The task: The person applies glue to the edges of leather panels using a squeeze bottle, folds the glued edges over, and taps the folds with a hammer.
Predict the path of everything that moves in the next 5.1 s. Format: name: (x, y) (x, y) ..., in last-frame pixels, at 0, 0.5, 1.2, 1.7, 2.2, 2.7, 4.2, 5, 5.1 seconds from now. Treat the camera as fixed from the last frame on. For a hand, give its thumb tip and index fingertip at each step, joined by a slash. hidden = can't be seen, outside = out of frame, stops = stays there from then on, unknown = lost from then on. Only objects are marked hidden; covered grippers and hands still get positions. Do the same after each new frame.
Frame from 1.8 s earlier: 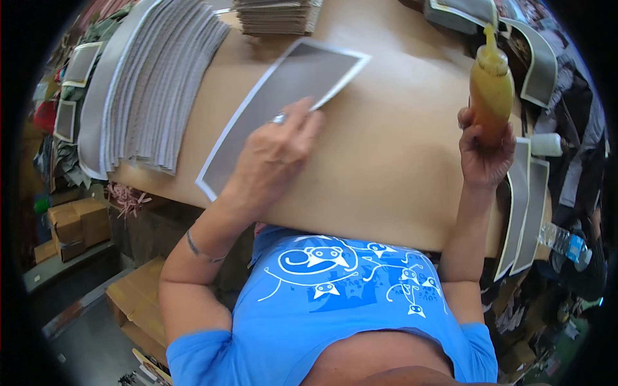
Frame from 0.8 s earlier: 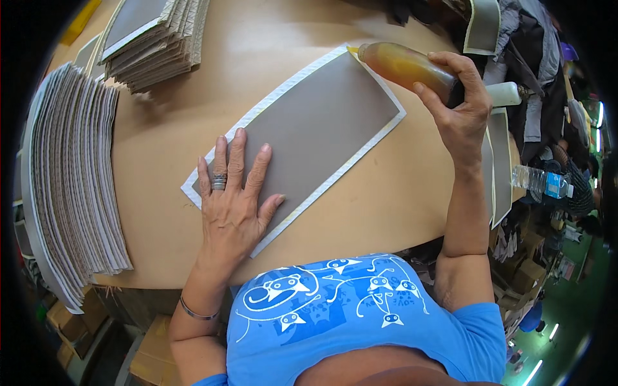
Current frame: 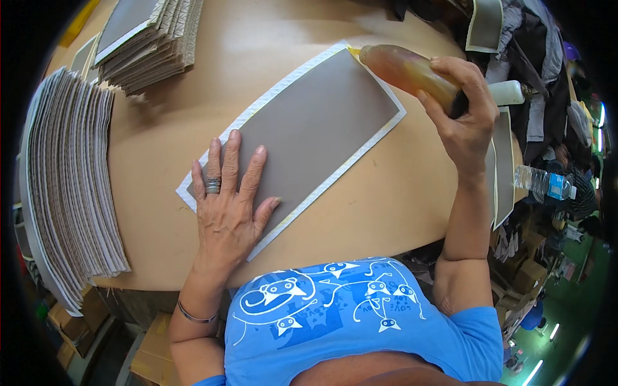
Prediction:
squeeze bottle of amber glue: (412, 77) (405, 87) (378, 111) (389, 103) (375, 115) (368, 121) (385, 114) (257, 207) (253, 208)
left hand: (270, 200)/(259, 149) (267, 199)/(259, 150) (218, 216)/(199, 186) (193, 214)/(186, 221) (220, 212)/(199, 206) (229, 215)/(206, 201) (235, 213)/(208, 202) (232, 210)/(205, 197) (232, 210)/(205, 198)
right hand: (425, 90)/(437, 67) (418, 101)/(432, 76) (396, 129)/(407, 103) (406, 119)/(421, 95) (388, 130)/(404, 105) (382, 139)/(396, 110) (399, 131)/(411, 105) (297, 223)/(263, 211) (292, 221)/(257, 209)

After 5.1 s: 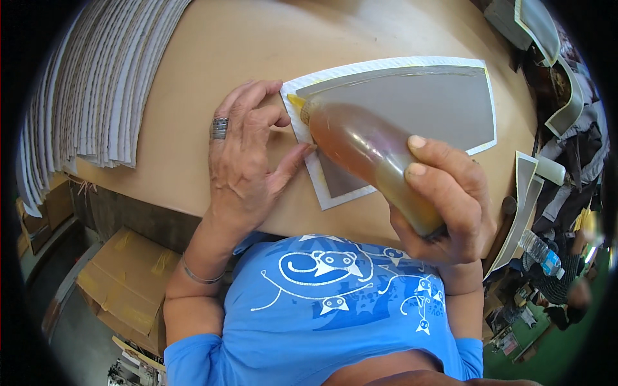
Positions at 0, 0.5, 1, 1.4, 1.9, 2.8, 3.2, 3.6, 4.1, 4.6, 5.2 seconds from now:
grey leather panel with white border: (393, 122) (393, 122) (393, 122) (393, 122) (393, 122) (393, 122) (393, 122) (393, 122) (393, 122) (369, 110) (389, 62)
squeeze bottle of amber glue: (375, 159) (364, 150) (434, 137) (461, 133) (514, 120) (446, 135) (379, 151) (378, 165) (499, 131) (529, 132) (534, 141)
left hand: (297, 149)/(283, 119) (298, 146)/(283, 112) (294, 146)/(280, 119) (291, 149)/(274, 120) (278, 147)/(269, 124) (288, 146)/(276, 120) (294, 148)/(278, 116) (291, 147)/(275, 115) (280, 142)/(270, 112) (449, 110)/(470, 107) outside
right hand: (399, 192)/(413, 165) (393, 179)/(406, 157) (433, 168)/(467, 148) (465, 160)/(494, 141) (514, 137)/(535, 128) (442, 158)/(481, 138) (396, 180)/(419, 153) (400, 191)/(419, 167) (500, 150)/(526, 143) (535, 165)/(527, 142) (539, 179)/(529, 148)

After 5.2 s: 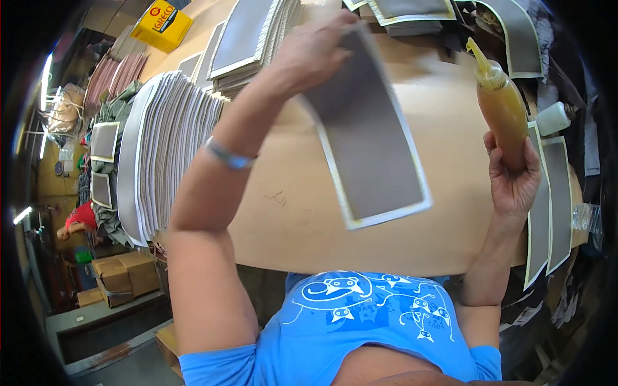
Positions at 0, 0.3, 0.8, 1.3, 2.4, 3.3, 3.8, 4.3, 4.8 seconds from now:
grey leather panel with white border: (365, 130) (350, 159) (376, 178) (379, 184) stops
squeeze bottle of amber glue: (502, 111) (467, 121) (477, 126) hidden (472, 124) (435, 155) (424, 163) (394, 189) (363, 204)
left hand: (347, 56)/(350, 32) (273, 163)/(261, 140) (300, 214)/(291, 190) (305, 218)/(301, 195) (302, 221)/(297, 196) (302, 224)/(297, 198) (290, 226)/(277, 229) (313, 237)/(297, 218) (315, 237)/(302, 225)
right hand: (528, 142)/(504, 122) (497, 140)/(496, 115) (487, 139)/(501, 118) unknown

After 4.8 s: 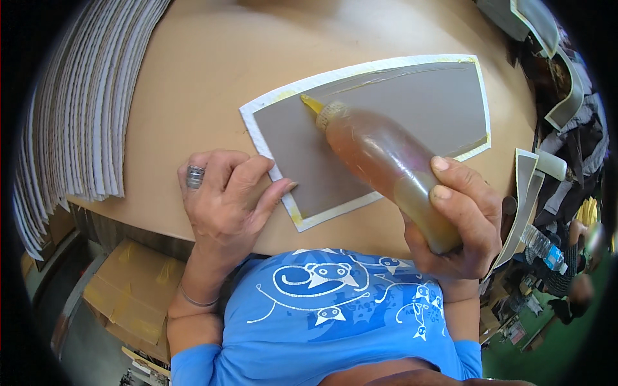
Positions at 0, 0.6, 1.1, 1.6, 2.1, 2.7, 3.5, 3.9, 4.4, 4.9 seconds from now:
squeeze bottle of amber glue: (391, 172) (348, 190) (432, 149) (488, 133) (517, 125) (461, 140) (367, 162) (345, 170) (349, 185) (411, 170)
left hand: (276, 185)/(264, 168) (290, 184)/(277, 171) (284, 183)/(274, 168) (274, 180)/(266, 172) (271, 183)/(266, 172) (278, 187)/(267, 171) (283, 181)/(276, 168) (291, 184)/(275, 175) (290, 183)/(277, 172) (281, 181)/(270, 168)
right hand: (408, 206)/(435, 191) (378, 214)/(391, 210) (450, 180)/(481, 165) (491, 156)/(522, 143) (516, 143)/(538, 136) (463, 165)/(501, 148) (390, 197)/(418, 174) (370, 198)/(397, 188) (372, 213)/(399, 204) (428, 202)/(458, 191)

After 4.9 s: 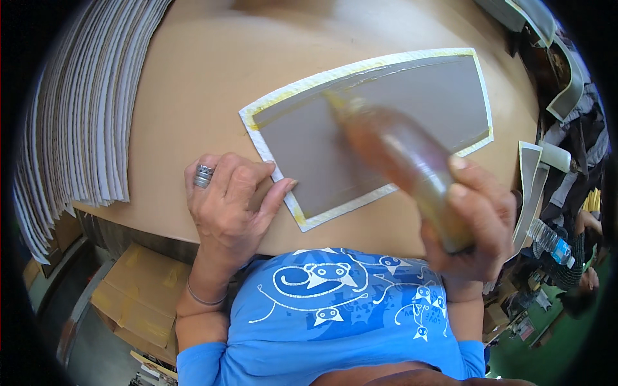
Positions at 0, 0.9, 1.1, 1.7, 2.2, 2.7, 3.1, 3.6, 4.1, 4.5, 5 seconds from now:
squeeze bottle of amber glue: (410, 169) (503, 131) (510, 126) (389, 168) (356, 161) (402, 144) (421, 134) (402, 138) (511, 111) (497, 107) (479, 105)
left hand: (281, 184)/(269, 171) (271, 178)/(260, 171) (269, 179)/(259, 172) (276, 178)/(265, 166) (279, 178)/(269, 162) (272, 175)/(266, 158) (265, 174)/(261, 154) (264, 175)/(258, 152) (229, 182)/(220, 138) (193, 185)/(200, 138) (194, 178)/(199, 133)
right hand: (429, 201)/(458, 189) (504, 152)/(529, 140) (510, 145)/(533, 135) (408, 195)/(432, 186) (376, 184)/(394, 165) (418, 168)/(447, 143) (432, 158)/(457, 137) (413, 162)/(431, 143) (522, 133)/(526, 118) (514, 126)/(514, 112) (492, 114)/(497, 107)

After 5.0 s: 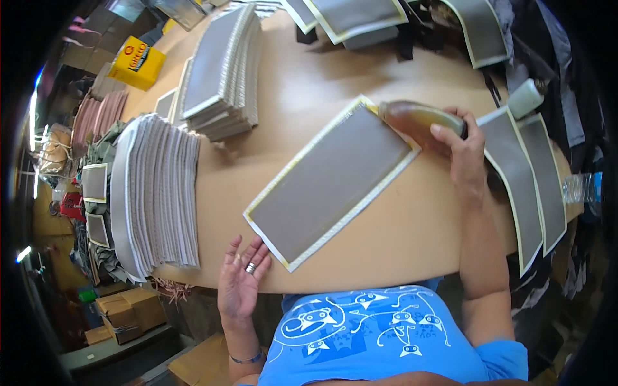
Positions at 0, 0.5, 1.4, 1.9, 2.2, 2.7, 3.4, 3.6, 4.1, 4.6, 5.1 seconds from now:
grey leather panel with white border: (328, 181) (320, 184) (254, 205) (80, 127) (81, 140) (99, 125) (107, 110) (106, 111) (127, 136) (130, 135) (134, 134)
squeeze bottle of amber glue: (423, 125) (424, 122) (443, 106) (444, 114) (411, 127) (354, 172) (360, 165) (359, 167) (347, 177) stops
left hand: (236, 258)/(240, 235) (259, 244)/(257, 228) (208, 246)/(210, 214) unknown
right hand: (436, 124)/(443, 112) (439, 123)/(446, 109) (462, 115)/(462, 101) (470, 120)/(450, 109) (435, 123)/(409, 110) (364, 159)/(346, 139) (374, 158)/(357, 138) (371, 158)/(357, 138) (363, 164)/(347, 144) stops

